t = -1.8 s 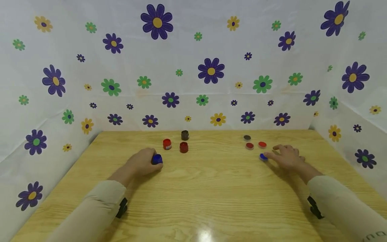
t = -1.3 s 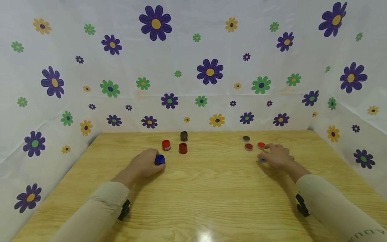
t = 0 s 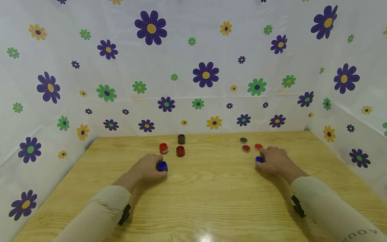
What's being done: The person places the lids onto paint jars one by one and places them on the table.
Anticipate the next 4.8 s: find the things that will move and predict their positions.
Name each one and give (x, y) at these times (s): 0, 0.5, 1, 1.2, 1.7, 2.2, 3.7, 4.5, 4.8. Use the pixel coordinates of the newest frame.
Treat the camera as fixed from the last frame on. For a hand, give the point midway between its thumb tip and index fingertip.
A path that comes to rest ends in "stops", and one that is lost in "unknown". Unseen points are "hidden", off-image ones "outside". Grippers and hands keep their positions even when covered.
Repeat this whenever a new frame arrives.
blue paint jar: (162, 166) (162, 167) (165, 168) (166, 168) (174, 166) (187, 167) (207, 164) stops
blue jar lid: (259, 159) (260, 160) (257, 158) (257, 158) (242, 159) (234, 162) (219, 155) (211, 161) (210, 162)
left hand: (161, 164) (160, 167) (162, 169) (164, 167) (171, 168) (183, 169) (200, 164) stops
right hand: (249, 158) (249, 160) (247, 159) (247, 158) (233, 160) (225, 162) (212, 156) (205, 160) (205, 161)

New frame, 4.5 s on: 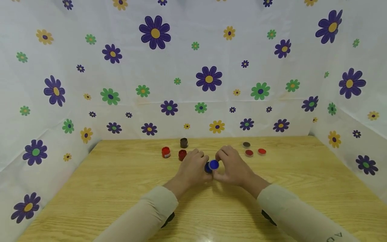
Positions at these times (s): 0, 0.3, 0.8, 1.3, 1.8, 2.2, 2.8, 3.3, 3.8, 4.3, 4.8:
right hand: (208, 164) (207, 165) (206, 166) (205, 164) (205, 164) (205, 164) (204, 163) (206, 154) (207, 159) (208, 155) (207, 154)

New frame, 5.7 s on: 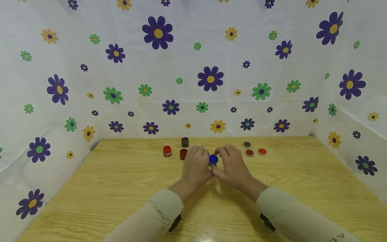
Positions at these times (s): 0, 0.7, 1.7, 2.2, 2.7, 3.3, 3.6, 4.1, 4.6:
blue jar lid: (213, 159) (214, 162) (214, 162) (216, 164) (218, 166) (213, 165) (214, 166) stops
left hand: (202, 160) (203, 161) (205, 161) (207, 163) (209, 166) stops
right hand: (207, 157) (207, 161) (207, 160) (209, 163) (211, 165) (209, 161) (209, 164) stops

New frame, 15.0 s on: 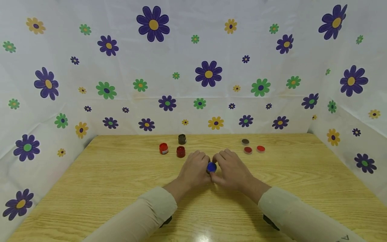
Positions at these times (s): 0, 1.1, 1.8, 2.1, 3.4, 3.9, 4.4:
blue paint jar: (211, 169) (212, 171) (212, 172) (212, 172) (214, 174) (236, 172) (262, 168)
blue jar lid: (212, 167) (213, 170) (213, 170) (213, 171) (215, 172) (237, 169) (263, 165)
left hand: (204, 167) (205, 169) (205, 170) (206, 170) (203, 176) (192, 173) (166, 169)
right hand: (206, 165) (205, 167) (206, 168) (207, 169) (208, 171) (228, 168) (253, 166)

